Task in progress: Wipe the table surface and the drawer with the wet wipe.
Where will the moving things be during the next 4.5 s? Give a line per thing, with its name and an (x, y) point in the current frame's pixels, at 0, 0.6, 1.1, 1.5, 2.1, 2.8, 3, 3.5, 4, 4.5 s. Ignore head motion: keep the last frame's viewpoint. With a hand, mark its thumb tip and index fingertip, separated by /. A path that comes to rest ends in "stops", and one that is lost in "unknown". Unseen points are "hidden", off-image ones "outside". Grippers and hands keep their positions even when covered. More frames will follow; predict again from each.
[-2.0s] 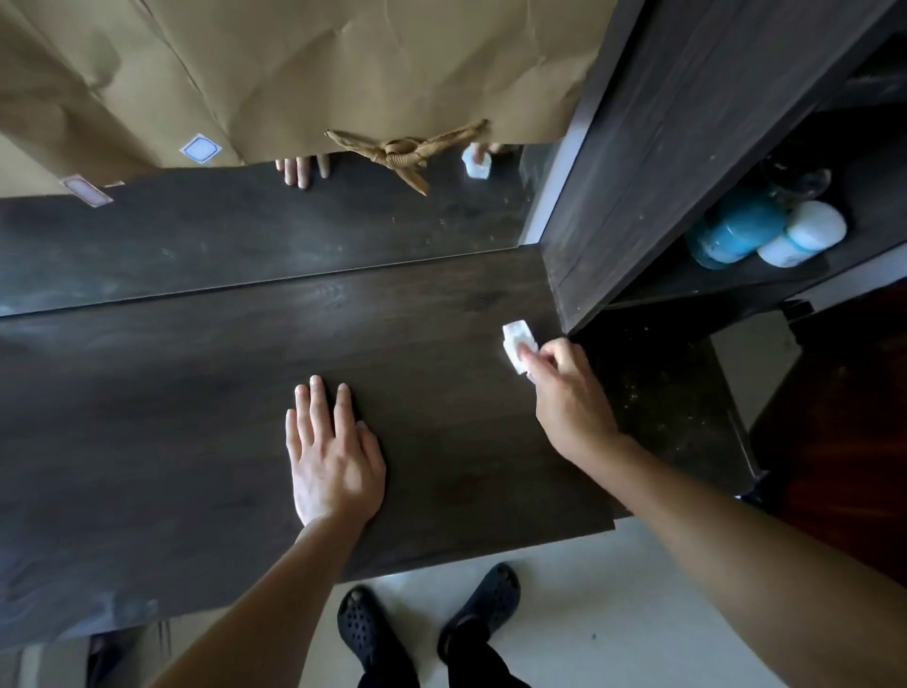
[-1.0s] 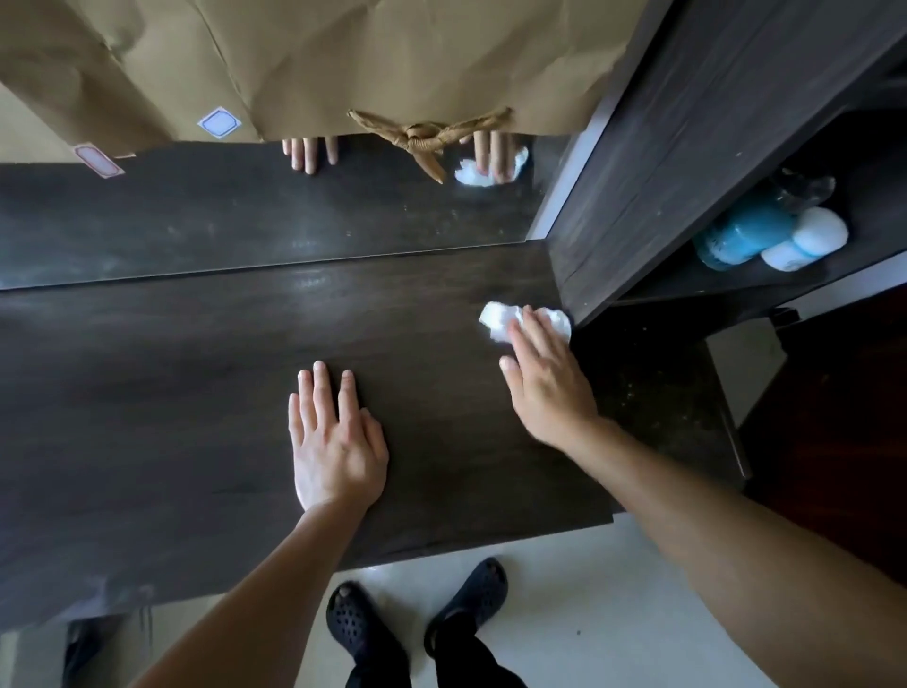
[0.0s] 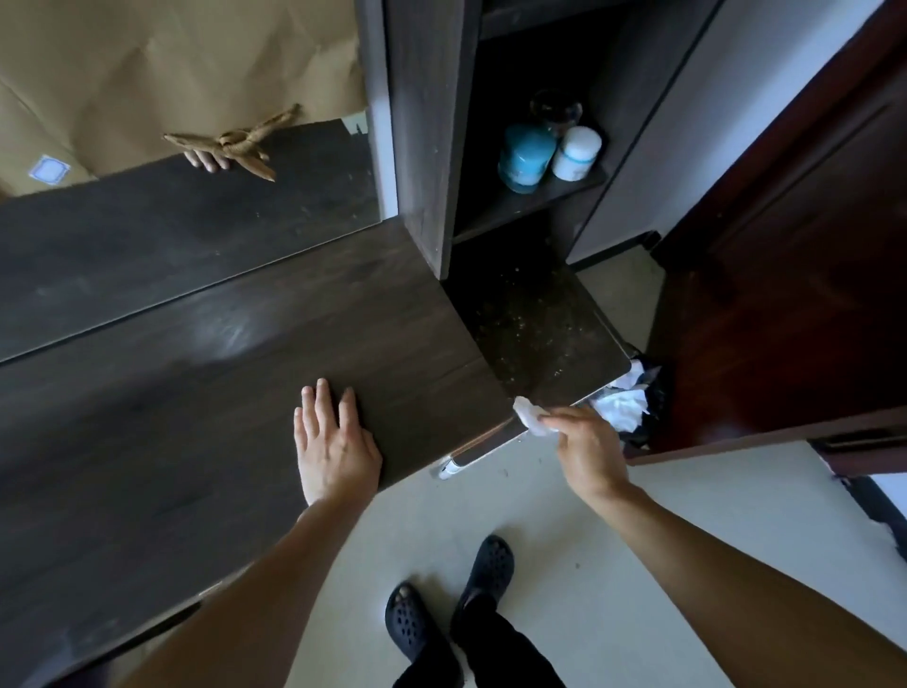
white wet wipe: (533, 416) (615, 336) (598, 305) (576, 312) (565, 293) (564, 351) (568, 304) (534, 264) (509, 274) (510, 300)
left hand: (355, 430)/(345, 402) (484, 344)/(440, 329) (478, 331)/(439, 303) (478, 331)/(439, 305) (476, 332)/(438, 305) (480, 332)/(438, 306) (480, 330)/(440, 304) (477, 326)/(439, 303) stops
right hand: (568, 435)/(533, 415) (631, 361)/(623, 349) (614, 333)/(593, 315) (604, 339)/(576, 324) (575, 322)/(561, 307) (592, 382)/(564, 360) (578, 321)/(563, 313) (520, 293)/(520, 261) (536, 277)/(515, 276) (535, 309)/(509, 300)

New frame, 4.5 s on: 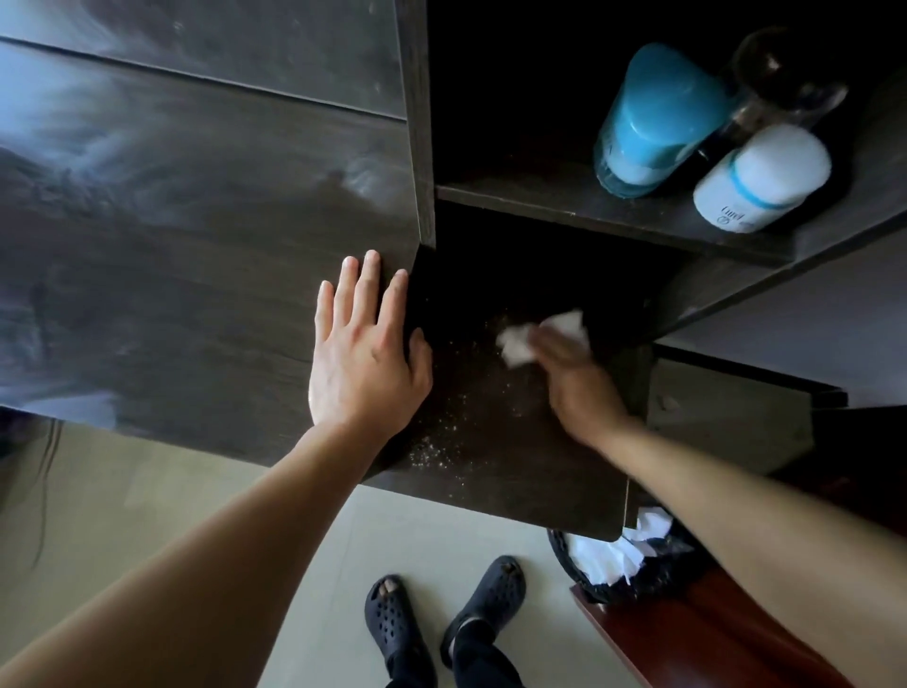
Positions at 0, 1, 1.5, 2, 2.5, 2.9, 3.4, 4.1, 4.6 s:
white wet wipe: (539, 338) (565, 375) (563, 300) (537, 293) (463, 313) (468, 333) (474, 419) (521, 462) (406, 430)
left hand: (415, 326)/(393, 269) (411, 326)/(393, 273) (304, 349)/(287, 304) stops
right hand: (559, 371)/(536, 337) (550, 414)/(545, 373) (539, 320)/(557, 285) (518, 320)/(525, 284) (447, 354)/(436, 308) (463, 368)/(446, 329) (470, 461)/(457, 411) (526, 502)/(520, 470) (428, 483)/(398, 434)

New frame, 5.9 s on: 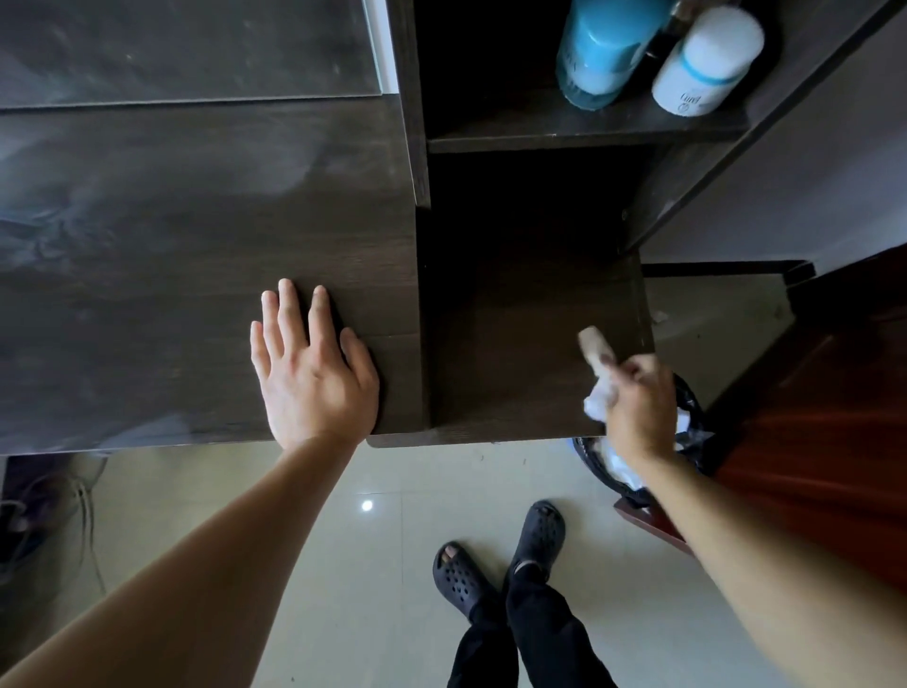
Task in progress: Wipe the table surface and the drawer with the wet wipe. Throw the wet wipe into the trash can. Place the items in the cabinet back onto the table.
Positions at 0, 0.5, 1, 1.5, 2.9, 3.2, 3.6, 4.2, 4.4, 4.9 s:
white wet wipe: (599, 373) (468, 401) (382, 450) (398, 530) (665, 454) (688, 445) (688, 445) hidden hidden hidden
white cream jar: (709, 61) (709, 61) (709, 61) (709, 61) (709, 61) (709, 61) (709, 61) (709, 61) (709, 61) (682, 81)
left hand: (339, 330)/(309, 291) (341, 333)/(313, 293) (263, 359)/(275, 312) (265, 368)/(279, 325) (658, 372)/(648, 360) (658, 386)/(652, 368) (593, 394)/(591, 387) (553, 201)/(555, 174) (584, 93)/(580, 29) (625, 87)/outside
right hand: (619, 395)/(599, 363) (499, 424)/(466, 398) (421, 444)/(437, 419) (443, 526)/(428, 514) (654, 470)/(651, 458) (665, 480)/(666, 471) (668, 481)/(671, 472) (734, 236)/(737, 193) (722, 107)/(733, 14) (683, 118)/(692, 39)

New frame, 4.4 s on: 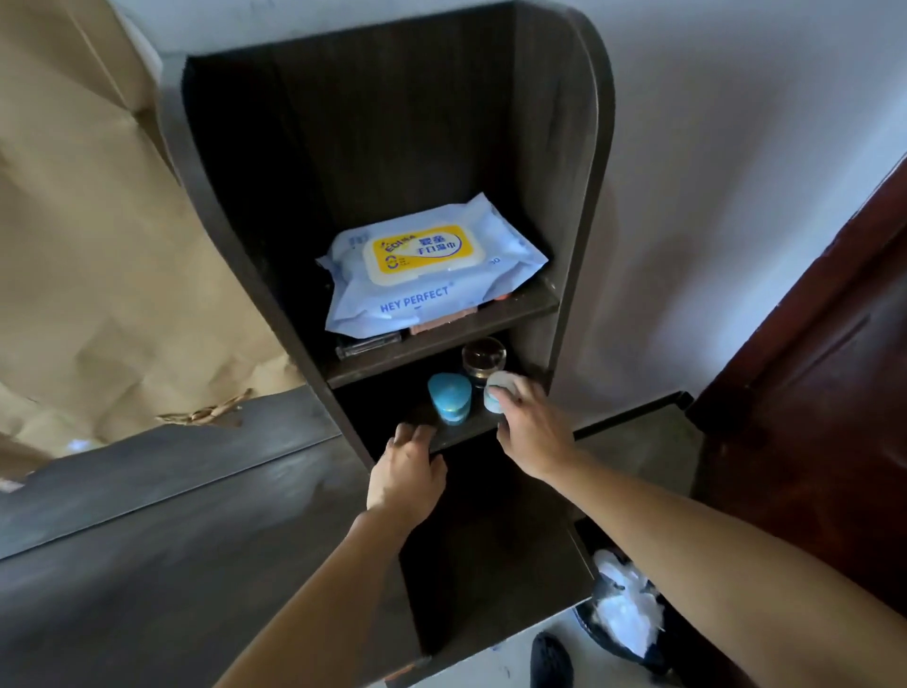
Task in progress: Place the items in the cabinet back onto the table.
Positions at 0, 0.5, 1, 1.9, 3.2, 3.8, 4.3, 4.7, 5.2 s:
teal jar: (451, 396) (456, 397) (422, 508) outside outside outside stops
white cream jar: (499, 392) (493, 402) (494, 460) (178, 670) outside stops
left hand: (440, 454)/(432, 423) (466, 417)/(447, 372) (432, 536)/(411, 479) outside outside outside outside/(106, 685) (293, 604)/(306, 587) (413, 480)/(420, 468)
right hand: (504, 426)/(492, 391) (499, 419)/(487, 390) (489, 485)/(481, 445) outside/(142, 647) outside outside/(18, 592) outside/(265, 643) (421, 626)/(440, 583) (482, 441)/(487, 406)

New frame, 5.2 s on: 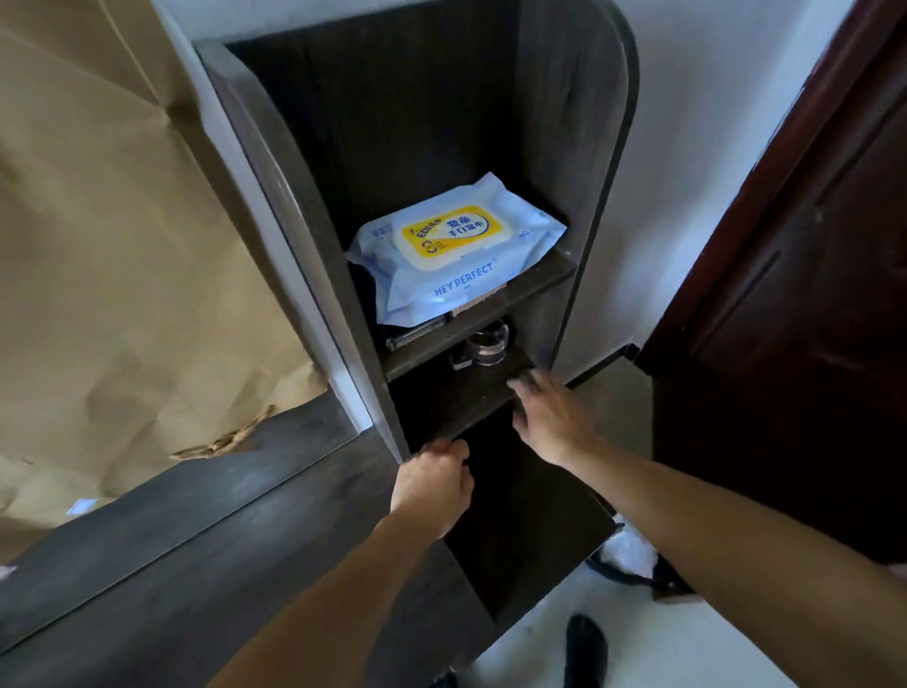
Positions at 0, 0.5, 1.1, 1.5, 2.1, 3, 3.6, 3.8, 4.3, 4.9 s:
clear round powder jar: (488, 342) (481, 347) (539, 399) (555, 431) (392, 620) outside (58, 648) (58, 646) (67, 637) (67, 637)
small square glass bottle: (459, 357) (459, 357) (476, 390) (489, 414) outside outside outside stops
left hand: (465, 460)/(465, 448) (466, 437)/(458, 425) (474, 383)/(468, 346) (488, 425)/(482, 405) outside outside outside outside/(0, 677) outside (354, 682)/(363, 662)
right hand: (515, 411)/(510, 378) (484, 372)/(478, 343) (543, 426)/(526, 383) (561, 456)/(539, 417) (405, 653)/(364, 615) outside/(60, 683) (47, 687)/(47, 642) outside/(42, 646) (148, 662)/(156, 624) (480, 658)/(483, 617)

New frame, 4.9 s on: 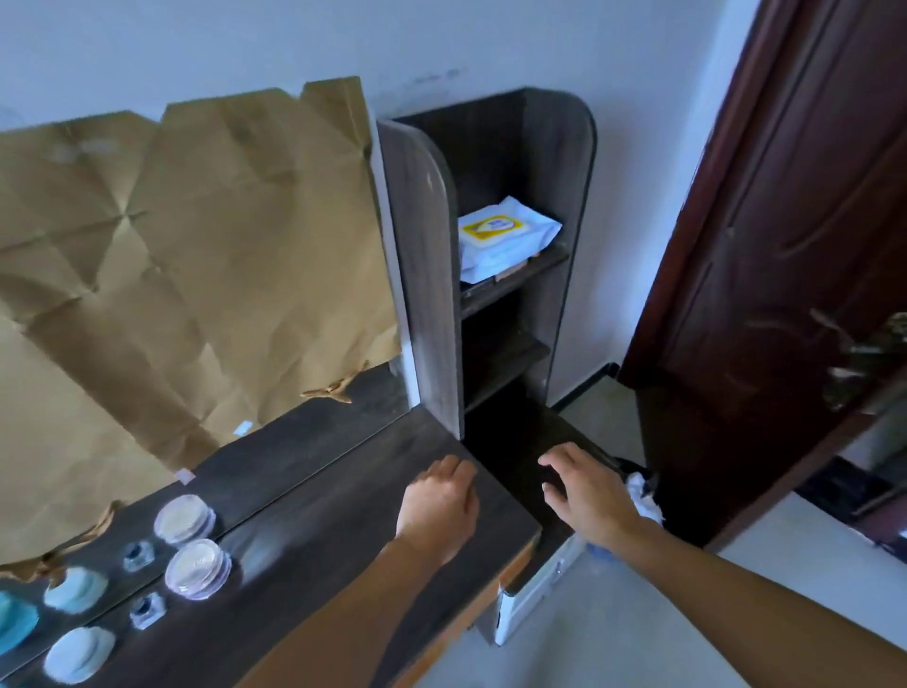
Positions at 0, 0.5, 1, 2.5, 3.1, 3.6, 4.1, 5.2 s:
blue pack of wet wipes: (500, 236) (500, 236) (496, 230) (465, 492) outside outside outside outside
left hand: (470, 490)/(470, 487) (514, 276)/(509, 259) (516, 256)/(472, 222) (380, 501)/(368, 486) outside outside outside (427, 521)/(424, 511)
right hand: (545, 488)/(543, 465) (577, 296)/(578, 277) (520, 212)/(527, 196) (439, 391)/(418, 392) (209, 580)/(186, 583) outside outside (508, 487)/(501, 464)

